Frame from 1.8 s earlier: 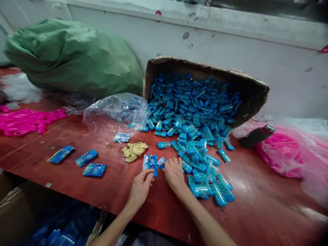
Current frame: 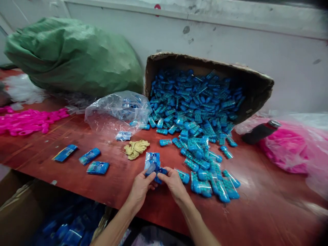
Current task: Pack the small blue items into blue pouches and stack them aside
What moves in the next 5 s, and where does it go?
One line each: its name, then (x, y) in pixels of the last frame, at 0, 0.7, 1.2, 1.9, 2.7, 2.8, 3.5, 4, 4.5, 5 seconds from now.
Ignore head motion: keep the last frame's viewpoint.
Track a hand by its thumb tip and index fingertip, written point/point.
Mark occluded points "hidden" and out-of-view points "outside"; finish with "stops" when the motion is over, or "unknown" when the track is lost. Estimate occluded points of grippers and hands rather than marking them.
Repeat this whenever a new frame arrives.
blue printed pouch: (154, 174) (147, 179) (154, 177) (142, 182) (157, 179) stops
left hand: (156, 173)/(156, 172) (149, 177)/(147, 182) (157, 175)/(156, 178) (145, 181)/(145, 184) (161, 176)/(159, 178) (161, 176)/(159, 178) (159, 176)/(158, 182) (154, 174)/(153, 183) (160, 180)/(158, 180) (158, 181)/(159, 187)
right hand: (157, 172)/(158, 174) (158, 167)/(159, 167) (158, 173)/(158, 180) (159, 175)/(159, 171) (164, 175)/(163, 182) (162, 176)/(161, 181) (164, 176)/(165, 186) (176, 176)/(177, 167) (168, 175)/(167, 166) (163, 178)/(162, 172)

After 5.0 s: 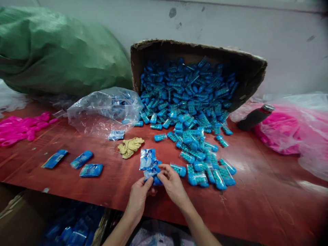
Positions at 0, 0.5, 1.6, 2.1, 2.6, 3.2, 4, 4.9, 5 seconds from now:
blue printed pouch: (153, 177) (152, 177) (155, 179) (154, 180) (151, 177) (149, 176) (148, 179) (145, 174) (144, 175)
small blue candy bottle: (178, 170) (178, 170) (178, 170) (178, 170) (175, 168) (167, 181) (161, 186) (156, 186) (157, 187)
left hand: (154, 177)/(155, 183) (151, 177)/(153, 182) (154, 179)/(156, 182) (152, 181)/(154, 184) (148, 178)/(149, 183) (147, 177)/(147, 181) (146, 177)/(149, 178) (151, 176)/(154, 174) (151, 175)/(155, 174)
right hand: (159, 174)/(157, 168) (159, 180)/(158, 167) (160, 179)/(157, 172) (160, 180)/(156, 173) (168, 175)/(167, 169) (165, 185)/(160, 176) (160, 191)/(156, 177) (158, 192)/(158, 181) (158, 192)/(158, 182)

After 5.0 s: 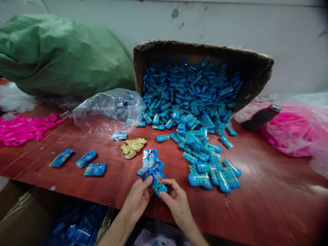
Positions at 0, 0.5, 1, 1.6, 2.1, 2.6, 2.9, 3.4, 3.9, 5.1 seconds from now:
blue printed pouch: (146, 175) (149, 171) (152, 172) (153, 172) (153, 174) (154, 176) (156, 182) (154, 179) (150, 173) (149, 171)
small blue candy bottle: (159, 187) (160, 186) (163, 184) (163, 184) (165, 186) (164, 188) (162, 201) (163, 198) (162, 185) (160, 181)
left hand: (154, 175)/(157, 174) (157, 174)/(161, 173) (156, 174)/(163, 174) (153, 169)/(157, 168) (160, 175)/(162, 174) (163, 178)/(165, 178) (165, 188)/(167, 188) (162, 184)/(166, 184) (158, 177)/(164, 177) (156, 175)/(161, 176)
right hand: (160, 192)/(161, 182) (161, 190)/(162, 182) (165, 188)/(166, 179) (165, 190)/(166, 184) (166, 190)/(166, 182) (163, 192)/(164, 186) (168, 180)/(167, 176) (173, 169)/(170, 173) (164, 184)/(164, 183) (164, 187)/(165, 179)

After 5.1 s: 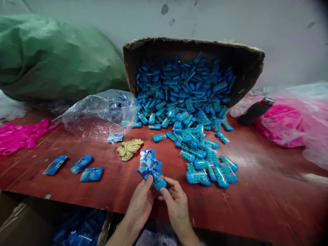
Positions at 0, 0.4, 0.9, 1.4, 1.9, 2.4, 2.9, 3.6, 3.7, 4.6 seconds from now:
blue printed pouch: (147, 172) (154, 175) (155, 179) (157, 181) (158, 179) (130, 175) (107, 167) stops
small blue candy bottle: (158, 182) (161, 181) (158, 184) (161, 187) (161, 183) (132, 177) (107, 167) stops
left hand: (153, 176)/(158, 177) (158, 179)/(163, 180) (159, 180)/(163, 177) (161, 186)/(167, 180) (164, 185)/(170, 183) (130, 176)/(139, 175) (131, 175)/(132, 171) (140, 177)/(143, 174) (143, 178)/(145, 174) (154, 185)/(156, 183)
right hand: (162, 188)/(163, 179) (163, 186)/(164, 180) (160, 193)/(168, 169) (160, 202)/(165, 170) (164, 196)/(167, 169) (161, 190)/(160, 172) (144, 161)/(144, 149) (157, 175)/(155, 171) (158, 175)/(156, 176) (158, 179)/(158, 184)

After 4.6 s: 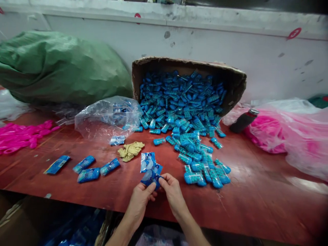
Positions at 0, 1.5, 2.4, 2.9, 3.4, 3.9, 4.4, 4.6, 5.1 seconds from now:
blue printed pouch: (151, 179) (155, 182) (153, 183) (148, 182) (148, 179) (147, 179) (149, 179) (151, 178) (158, 185)
small blue candy bottle: (194, 178) (194, 174) (170, 178) (168, 181) (168, 179) (165, 184) (161, 185) (160, 186) (161, 189)
left hand: (156, 182)/(157, 182) (155, 180)/(154, 185) (151, 181)/(154, 186) (147, 180)/(150, 185) (147, 178)/(150, 183) (146, 177)/(148, 180) (153, 177)/(155, 180) (155, 177)/(158, 178) (161, 183)/(166, 184)
right hand: (159, 177)/(159, 182) (187, 178)/(184, 170) (174, 171)/(173, 167) (173, 178)/(176, 173) (173, 181)/(176, 176) (167, 187)/(171, 182) (163, 191)/(164, 185) (163, 193)/(161, 183) (162, 205)/(166, 172)

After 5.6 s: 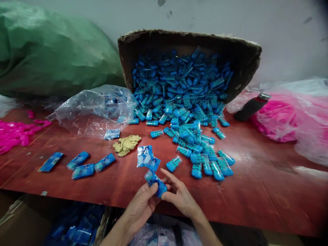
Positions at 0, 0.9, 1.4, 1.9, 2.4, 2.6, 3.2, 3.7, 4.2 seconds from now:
blue printed pouch: (155, 183) (151, 183) (152, 182) (154, 183) (152, 183) (153, 182) (132, 178) (102, 173) (102, 173)
small blue candy bottle: (158, 187) (153, 185) (154, 184) (156, 188) (155, 185) (155, 184) (133, 179) (102, 173) (102, 173)
blue printed pouch: (154, 164) (154, 164) (154, 164) (154, 164) (154, 164) (154, 164) (154, 164) (152, 164) (148, 171)
left hand: (158, 183)/(164, 181) (144, 171)/(147, 172) (152, 176)/(154, 177) (153, 179)/(158, 175) (154, 178)/(157, 180) (155, 180)/(157, 180) (133, 175)/(135, 176) (118, 171)/(122, 169) (150, 172)/(150, 175)
right hand: (161, 195)/(160, 170) (155, 192)/(158, 179) (156, 194)/(160, 177) (157, 204)/(159, 172) (160, 189)/(162, 167) (160, 191)/(162, 167) (156, 188)/(156, 171) (156, 163)/(157, 162) (153, 173)/(153, 169)

